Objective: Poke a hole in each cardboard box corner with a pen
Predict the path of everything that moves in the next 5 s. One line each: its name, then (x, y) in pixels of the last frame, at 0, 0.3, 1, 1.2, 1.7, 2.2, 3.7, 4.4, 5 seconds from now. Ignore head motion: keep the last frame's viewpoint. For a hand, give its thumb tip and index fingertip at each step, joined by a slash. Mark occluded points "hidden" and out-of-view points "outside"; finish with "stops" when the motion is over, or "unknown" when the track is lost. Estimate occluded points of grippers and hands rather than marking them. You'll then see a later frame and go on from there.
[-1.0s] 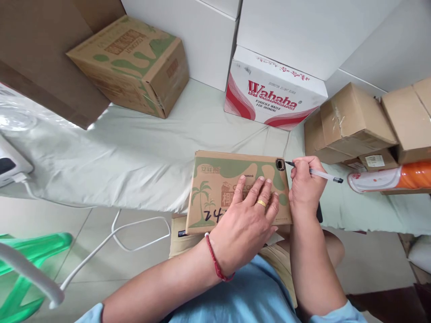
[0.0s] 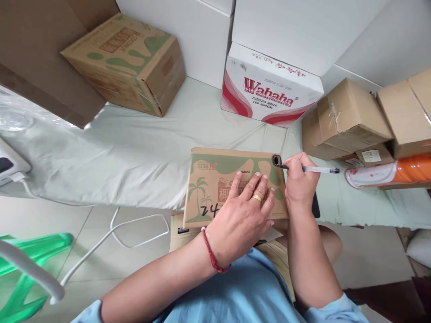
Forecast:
green-printed coconut carton marked 2422: (235, 187) (236, 186) (237, 187) (237, 186) (242, 186) (240, 186) (231, 185) (84, 148) (86, 127)
black pen with clear barrel: (308, 169) (328, 179) (286, 183) stops
black smartphone: (316, 206) (316, 206) (305, 191) (304, 191) (314, 199) (282, 189) (321, 202) stops
left hand: (273, 219)/(273, 190) (272, 219)/(273, 191) (272, 218)/(272, 191) (266, 220)/(272, 193) (234, 224)/(239, 200) (235, 219)/(238, 203) (169, 172)/(196, 175) (45, 180)/(77, 166) (155, 192)/(117, 179)
right hand: (290, 161)/(286, 165) (317, 157)/(313, 155) (297, 199)/(313, 198) (296, 194)/(313, 193) (311, 200)/(314, 199) (270, 194)/(296, 188) (273, 194)/(270, 173) (233, 164)/(226, 157) (336, 183)/(337, 177)

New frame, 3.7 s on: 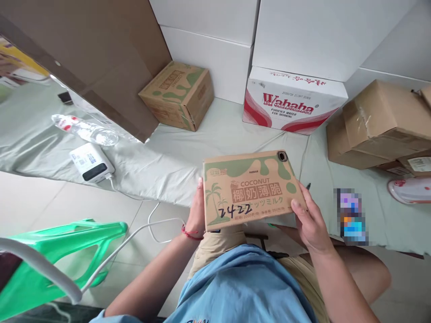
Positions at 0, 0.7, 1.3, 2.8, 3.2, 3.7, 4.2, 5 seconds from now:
green-printed coconut carton marked 2422: (251, 189) (148, 157) (149, 142) stops
plain flat cardboard box: hidden hidden hidden (335, 162) (290, 209) (298, 213) (283, 197) (250, 185)
left hand: (201, 176)/(221, 179) (128, 178)/(143, 169) (191, 190)/(169, 178) (245, 196)/(243, 192) (269, 219)/(259, 173) (280, 249)/(264, 186) (232, 189)/(231, 178) (206, 180)/(205, 181)
right hand: (292, 201)/(289, 180) (252, 170)/(246, 164) (370, 194)/(372, 188) (411, 213)/(401, 183) (316, 257)/(308, 223) (325, 266)/(312, 223) (303, 248)/(331, 206) (305, 210)/(293, 188)

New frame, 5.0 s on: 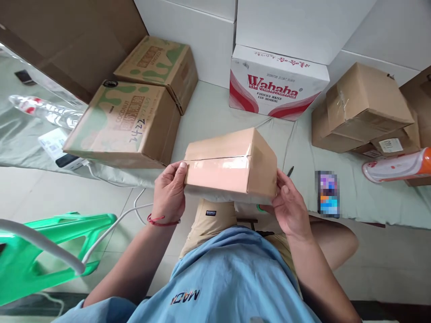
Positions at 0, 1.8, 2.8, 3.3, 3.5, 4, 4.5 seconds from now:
plain flat cardboard box: (231, 165) (280, 207) (261, 176) (256, 188) (261, 194) (254, 181) (260, 200)
left hand: (187, 162)/(189, 164) (211, 191)/(230, 193) (216, 206)/(217, 188) (216, 203)/(215, 179) (224, 210)/(220, 181) (223, 229)/(218, 199) (241, 258)/(241, 232)

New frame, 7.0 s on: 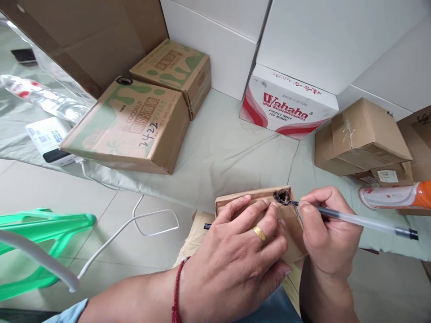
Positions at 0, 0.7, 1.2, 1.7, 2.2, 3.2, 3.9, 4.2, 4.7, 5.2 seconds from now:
black pen with clear barrel: (354, 219) (361, 231) (359, 236) (340, 236) (389, 235) (315, 187) stops
black smartphone: (331, 217) (331, 217) (331, 217) (331, 217) (331, 217) (331, 217) (332, 215) (336, 216) (376, 206) outside
plain flat cardboard box: (261, 221) (261, 225) (261, 227) (259, 226) (263, 224) (268, 212) (275, 216) (296, 131) (296, 141) (295, 151)
left hand: (290, 264)/(286, 236) (288, 263)/(283, 241) (288, 267)/(284, 242) (289, 270)/(283, 244) (280, 265)/(271, 246) (246, 240)/(257, 196) (267, 242)/(282, 203) (286, 159)/(300, 127) (295, 161)/(291, 139) (280, 170)/(301, 155)
right hand: (303, 200)/(302, 209) (305, 202)/(305, 208) (303, 207)/(304, 217) (289, 207)/(291, 209) (352, 201)/(359, 193) (325, 209)/(355, 211) (316, 214)/(334, 219) (318, 216)/(339, 220) (318, 201)/(345, 198) (323, 196)/(362, 187)

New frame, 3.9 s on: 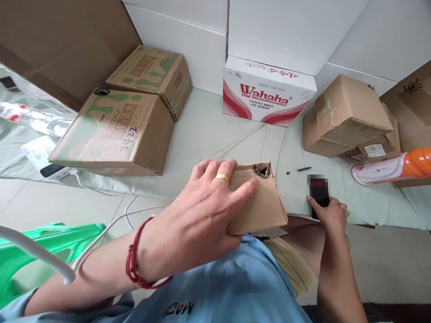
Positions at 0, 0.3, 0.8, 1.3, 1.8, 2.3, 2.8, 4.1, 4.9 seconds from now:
black smartphone: (319, 195) (322, 195) (322, 175) (330, 165) (324, 159) (327, 162) (333, 187) (324, 202) (325, 198)
plain flat cardboard box: (247, 198) (266, 116) (274, 127) (273, 137) (276, 135) (277, 136) (256, 122) (122, 44) (122, 44)
left hand: (243, 223)/(254, 186) (263, 146)/(270, 111) (277, 148)/(270, 125) (263, 158)/(280, 139) (281, 152)/(294, 143) (280, 153)/(292, 145) (253, 147)/(230, 115) unknown
right hand: (310, 197)/(329, 200) (311, 198)/(333, 201) (299, 182)/(326, 176) (295, 175)/(332, 161) (289, 162)/(329, 156) (286, 164)/(331, 159) (308, 189)/(339, 189) (309, 200)/(331, 205) (308, 198)/(329, 202)

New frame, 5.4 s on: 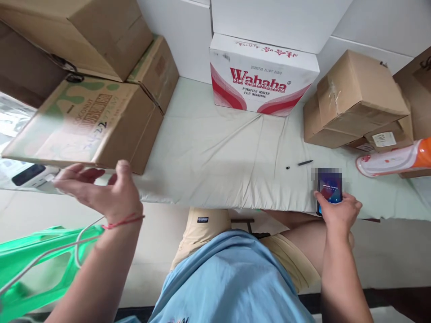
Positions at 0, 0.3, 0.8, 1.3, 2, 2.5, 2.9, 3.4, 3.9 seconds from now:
brown cardboard box with clear tape: (360, 93) (360, 93) (357, 98) (328, 121) (278, 160) (275, 179) (279, 181) (231, 185) (243, 173)
left hand: (181, 177)/(159, 157) (192, 185)/(186, 179) (204, 183)/(206, 185) (205, 182)/(205, 185) (221, 185)/(215, 177) (274, 204)/(252, 164) (264, 238)/(243, 170) (203, 198)/(225, 192) (205, 179)/(236, 182)
right hand: (314, 194)/(339, 194) (321, 182)/(350, 179) (333, 118)/(415, 95) unknown

